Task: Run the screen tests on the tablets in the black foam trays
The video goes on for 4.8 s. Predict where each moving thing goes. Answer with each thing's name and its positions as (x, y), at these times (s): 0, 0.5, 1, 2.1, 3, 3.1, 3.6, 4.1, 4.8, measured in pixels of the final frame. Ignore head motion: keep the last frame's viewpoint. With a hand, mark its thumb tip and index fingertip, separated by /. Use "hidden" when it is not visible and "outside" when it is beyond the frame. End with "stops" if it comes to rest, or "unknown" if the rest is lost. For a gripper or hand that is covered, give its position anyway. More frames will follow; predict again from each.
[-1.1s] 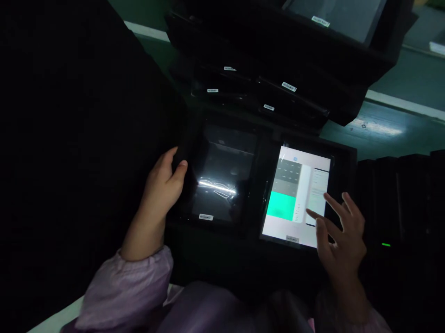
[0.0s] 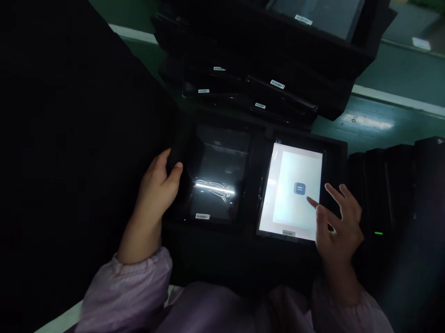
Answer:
right hand: (315, 206)/(306, 200) (331, 206)/(317, 200) (316, 198)/(310, 186) (288, 206)/(277, 195) (311, 194)/(303, 185) (316, 194)/(307, 184) (327, 194)/(314, 184) (328, 193)/(316, 184) (328, 183)/(314, 173)

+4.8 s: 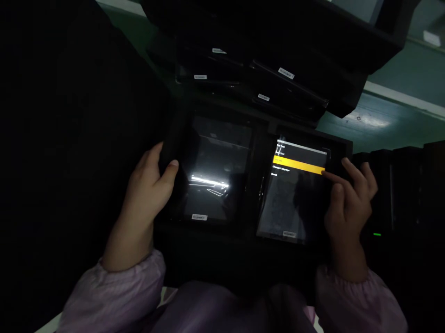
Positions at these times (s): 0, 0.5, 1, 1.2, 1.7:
right hand: (334, 185)/(318, 174) (286, 201)/(278, 199) (272, 208)/(262, 202) (296, 196)/(286, 200) (310, 173)/(303, 161)

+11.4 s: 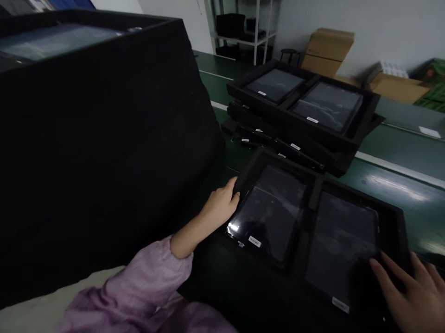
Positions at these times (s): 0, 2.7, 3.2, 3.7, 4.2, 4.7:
left hand: (235, 192)/(237, 178) (247, 205)/(247, 178) (248, 180)/(246, 173) (248, 181)/(245, 173) (241, 198)/(232, 175) (243, 224)/(233, 182)

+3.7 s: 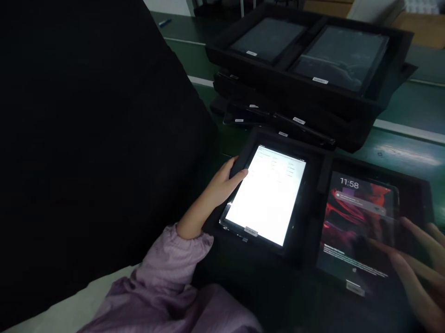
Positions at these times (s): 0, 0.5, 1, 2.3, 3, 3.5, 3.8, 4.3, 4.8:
black foam tray holding two tablets: (316, 211) (317, 217) (315, 213) (312, 213) (310, 212) (307, 214) (311, 212) stops
left hand: (246, 169)/(242, 159) (240, 188)/(228, 163) (245, 216)/(230, 171) (240, 210)/(231, 167) (239, 212)/(228, 167) (230, 187)/(229, 165) (224, 173)/(229, 171) stops
right hand: (386, 254)/(368, 244) (402, 253)/(378, 233) (374, 285)/(353, 278) (346, 279)/(327, 268) (356, 275)/(337, 268) (403, 263)/(387, 253) (396, 234)/(379, 226) (388, 235)/(373, 225) (360, 242)/(341, 232)

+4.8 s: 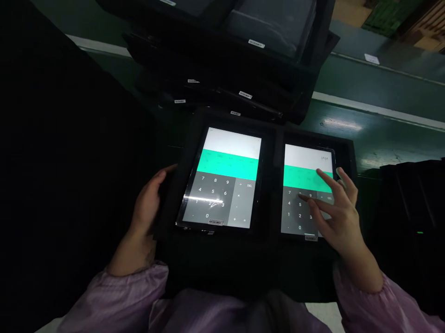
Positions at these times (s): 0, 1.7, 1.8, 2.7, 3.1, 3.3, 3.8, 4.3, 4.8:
black foam tray holding two tablets: (269, 185) (276, 193) (276, 193) (264, 187) (270, 188) (271, 188) (268, 188) (267, 187) (273, 192)
right hand: (311, 201)/(297, 197) (305, 163)/(288, 165) (295, 158)/(280, 160) (253, 176)/(242, 174) (229, 196)/(215, 188) (232, 192)/(221, 186) (253, 177)/(244, 177) (256, 177)/(245, 177) (320, 174)/(310, 167)

